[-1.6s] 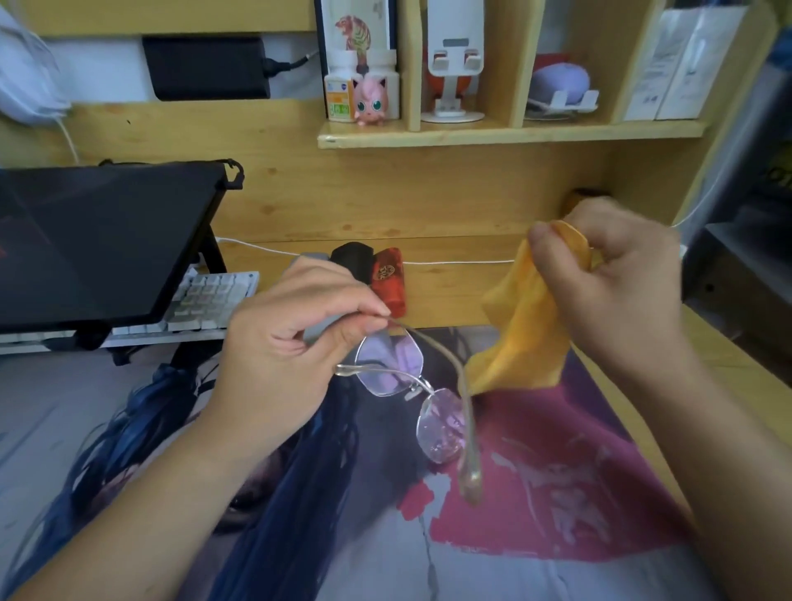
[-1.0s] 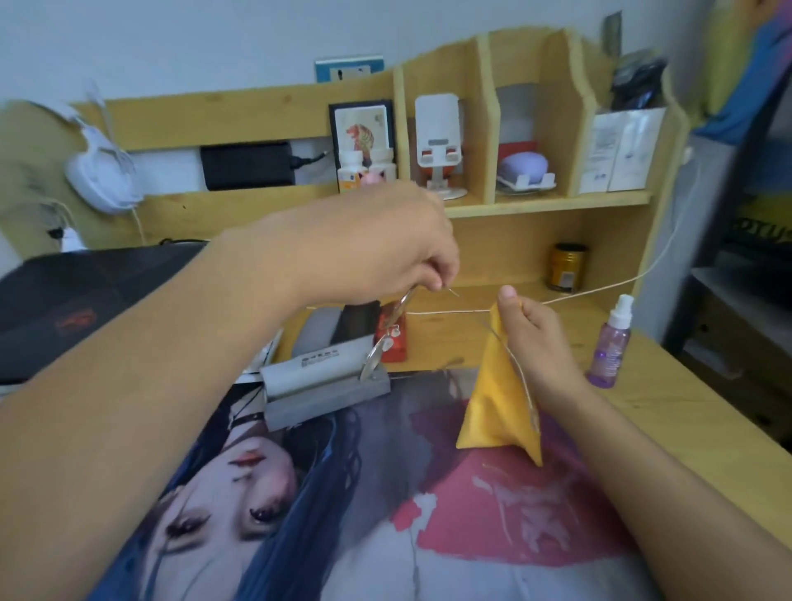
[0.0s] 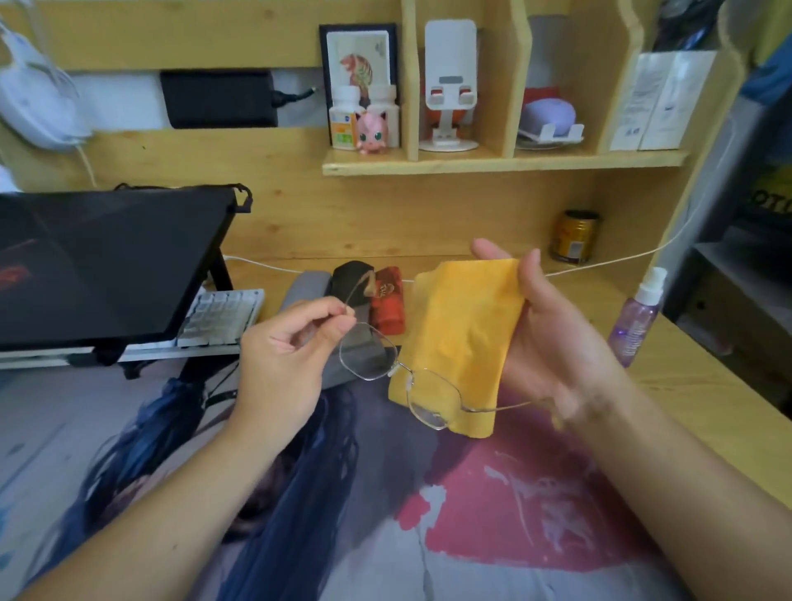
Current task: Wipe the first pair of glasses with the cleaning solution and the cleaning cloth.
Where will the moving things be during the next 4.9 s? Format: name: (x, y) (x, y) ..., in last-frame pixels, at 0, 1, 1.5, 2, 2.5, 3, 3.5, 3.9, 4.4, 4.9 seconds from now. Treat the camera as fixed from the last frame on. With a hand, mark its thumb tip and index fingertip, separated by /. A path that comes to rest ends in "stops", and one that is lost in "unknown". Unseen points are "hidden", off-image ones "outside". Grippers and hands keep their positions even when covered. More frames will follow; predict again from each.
wire-rimmed glasses: (401, 369) (383, 353) (384, 358) (384, 368) (378, 367) (379, 363) (390, 372) (385, 360) (381, 364) (391, 362)
yellow cleaning cloth: (460, 341) (452, 387) (438, 399) (441, 445) (417, 449) (419, 437) (428, 451) (426, 431) (420, 439) (412, 429)
left hand: (348, 318)/(356, 306) (325, 299)/(329, 288) (328, 301)/(332, 300) (328, 298)/(333, 301) (327, 301)/(332, 305) (323, 300)/(328, 295) (341, 310)/(344, 302) (331, 306)/(334, 298) (326, 305)/(329, 299) (333, 308)/(335, 297)
right hand: (527, 254)/(468, 251) (436, 374)/(425, 349) (414, 399)/(410, 391) (400, 435)/(405, 436) (406, 461)/(382, 424) (380, 391)/(385, 418) (391, 450)/(390, 422) (387, 403)/(381, 388) (388, 422)/(389, 439) (391, 420)/(394, 410)

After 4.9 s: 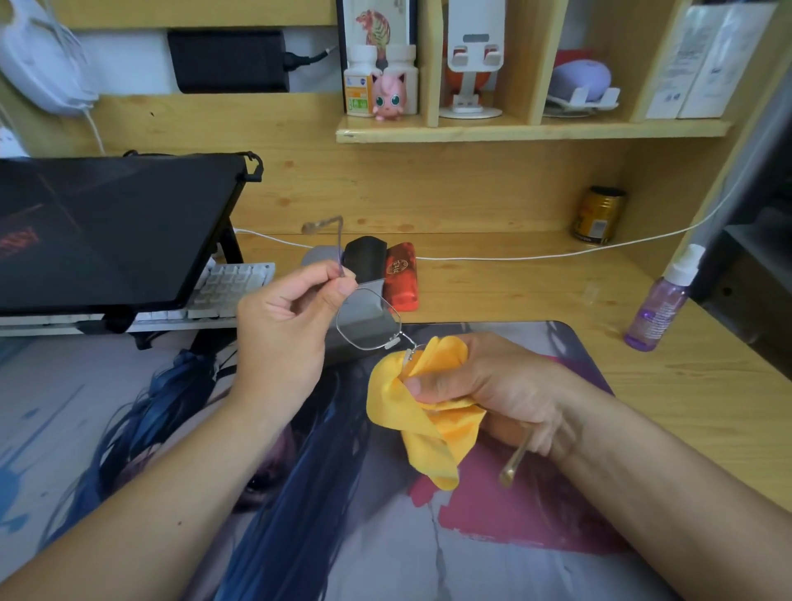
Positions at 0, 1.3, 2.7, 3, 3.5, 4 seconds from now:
wire-rimmed glasses: (406, 337) (402, 336) (401, 338) (389, 336) (387, 336) (397, 346)
right hand: (405, 397)/(409, 386) (411, 368)/(430, 379) (411, 379)/(411, 364) (409, 373)/(402, 368) (418, 414)/(396, 383) (404, 411)/(403, 387)

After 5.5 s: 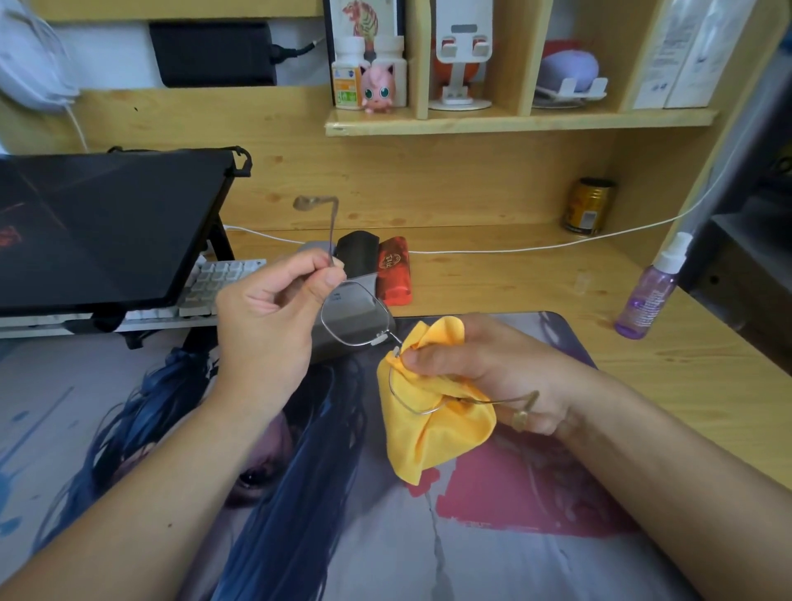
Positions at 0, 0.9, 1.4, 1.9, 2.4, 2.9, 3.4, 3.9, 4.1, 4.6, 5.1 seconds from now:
wire-rimmed glasses: (392, 335) (395, 332) (390, 335) (401, 327) (430, 383) (424, 423) (428, 428) (444, 430) (455, 399) (428, 446) (430, 455)
yellow cleaning cloth: (431, 403) (427, 396) (431, 403) (443, 396) (448, 309) (412, 367) (408, 397) (404, 384) (420, 347) (420, 404) (413, 404)
left hand: (335, 269)/(338, 257) (336, 269)/(340, 260) (334, 269)/(337, 262) (336, 272)/(336, 260) (386, 312)/(394, 299) (398, 326)/(405, 329) (397, 332)/(411, 329) (407, 329)/(415, 324) (402, 309)/(409, 298) (416, 337)/(417, 335) (423, 340)/(427, 343)
right hand: (403, 358)/(409, 373) (408, 348)/(402, 354) (426, 412)/(398, 389) (431, 332)/(416, 359) (479, 248)/(421, 277) (417, 393)/(379, 355) (387, 374)/(394, 382) (382, 376)/(371, 359) (406, 336)/(386, 328) (417, 424)/(396, 409) (393, 428)/(387, 411)

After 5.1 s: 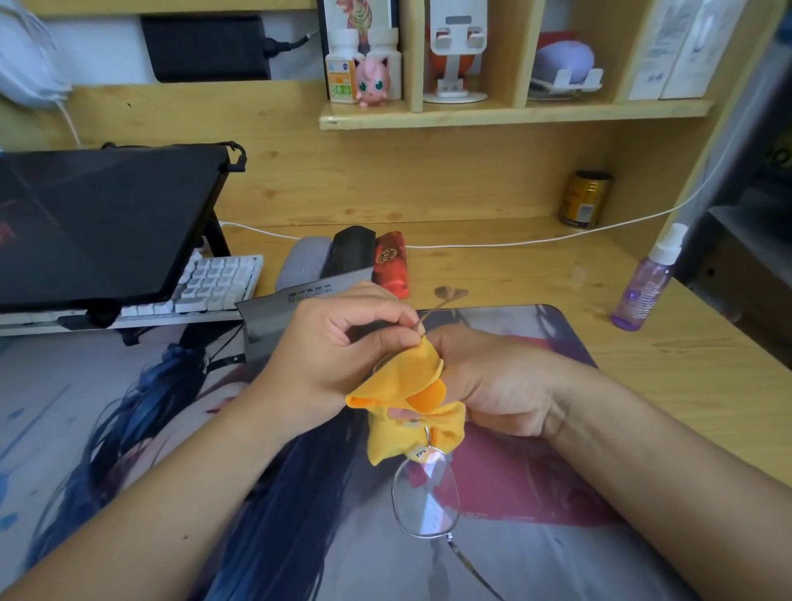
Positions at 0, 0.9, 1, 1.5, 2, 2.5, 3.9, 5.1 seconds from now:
wire-rimmed glasses: (426, 446) (378, 301) (375, 299) (386, 297) (387, 350) (434, 400) (377, 287) (396, 283)
yellow cleaning cloth: (408, 397) (466, 281) (455, 296) (486, 278) (580, 200) (423, 315) (473, 332) (473, 332)
left hand: (418, 332)/(422, 335) (307, 265)/(304, 251) (308, 267)/(305, 255) (332, 277)/(330, 269) (343, 298)/(351, 296) (401, 343)/(385, 312) (298, 245)/(294, 228) (319, 275)/(338, 262)
right hand: (388, 420)/(383, 403) (469, 276)/(438, 267) (449, 300)/(427, 293) (468, 273)/(433, 265) (565, 189)/(541, 169) (405, 333)/(379, 314) (438, 288)/(428, 285) (445, 287)/(444, 281)

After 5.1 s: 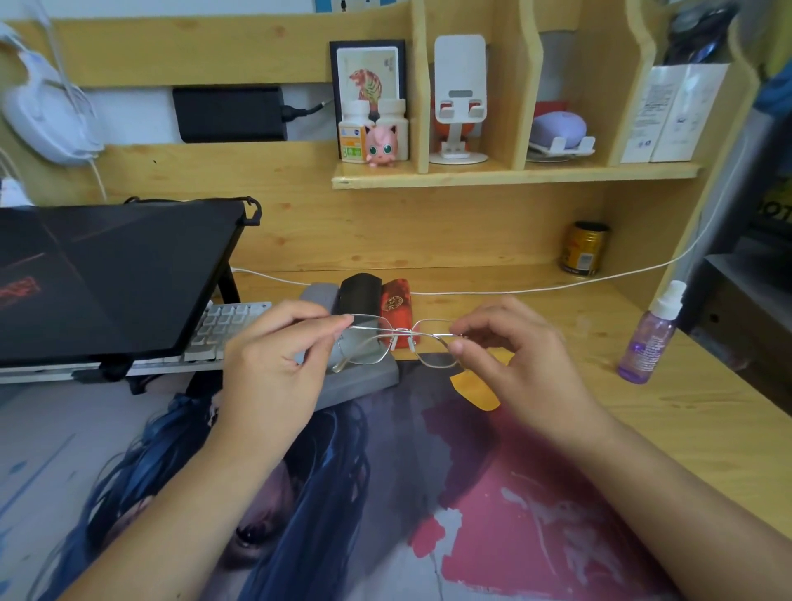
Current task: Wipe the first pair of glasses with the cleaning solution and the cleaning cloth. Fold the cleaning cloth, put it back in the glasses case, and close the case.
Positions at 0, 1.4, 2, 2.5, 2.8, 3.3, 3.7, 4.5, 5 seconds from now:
wire-rimmed glasses: (403, 337) (462, 304) (382, 472) (408, 476) stops
yellow cleaning cloth: (478, 384) (478, 384) (478, 384) (478, 384) (486, 376) (468, 324) (429, 345) (528, 387) (538, 415)
grey flip-lid glasses case: (356, 369) (332, 372) (332, 381) (341, 372) stops
left hand: (329, 329)/(347, 317) (315, 377)/(282, 325) (325, 382)/(289, 321) (320, 368)/(295, 317) (325, 364)/(328, 323) (407, 280)/(414, 291) (451, 254)/(442, 269) (469, 326)/(468, 322) (478, 394)/(479, 390)
right hand: (452, 342)/(450, 336) (484, 319)/(477, 315) (446, 493)/(446, 511) (499, 377)/(480, 364) (493, 336)/(490, 341) (463, 253)/(464, 257) (486, 257)/(439, 275) (560, 329)/(563, 332) (591, 396)/(584, 394)

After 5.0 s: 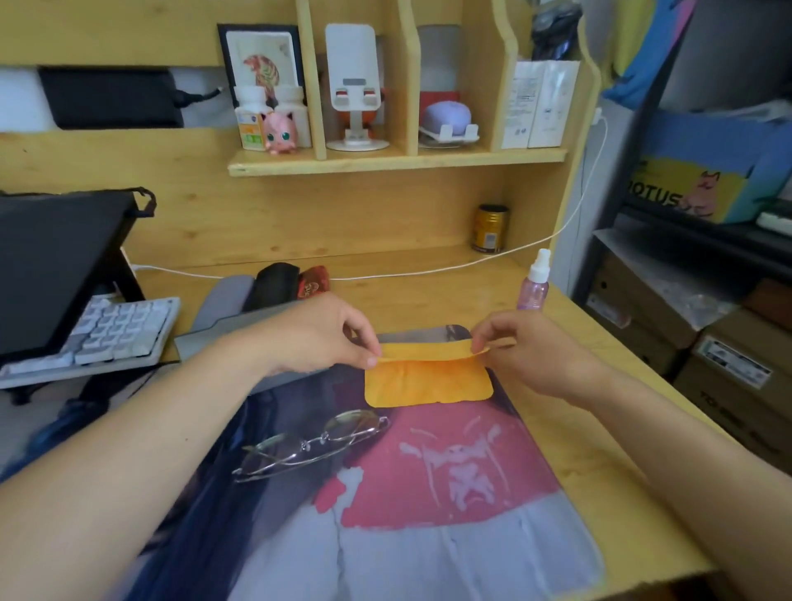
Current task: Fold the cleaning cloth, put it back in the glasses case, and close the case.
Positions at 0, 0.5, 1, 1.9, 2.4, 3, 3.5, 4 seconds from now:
yellow cleaning cloth: (427, 374) (430, 376) (426, 376) (416, 378) (423, 376) (242, 347) (251, 361) hidden
grey flip-lid glasses case: (229, 337) (229, 337) (229, 337) (229, 337) (229, 337) (229, 337) (229, 337) (200, 365)
left hand: (381, 363)/(381, 359) (372, 386)/(386, 394) (392, 364)/(381, 356) (376, 385)/(379, 382) (398, 371)/(380, 364) (177, 349)/(169, 342) (201, 366)/(218, 369) (228, 356)/(178, 397)
right hand: (481, 355)/(474, 354) (510, 371)/(475, 384) (448, 350)/(445, 343) (462, 388)/(454, 383) (452, 373)/(459, 368) (292, 331)/(296, 320) (298, 342)/(297, 355) (300, 337)/(303, 350)

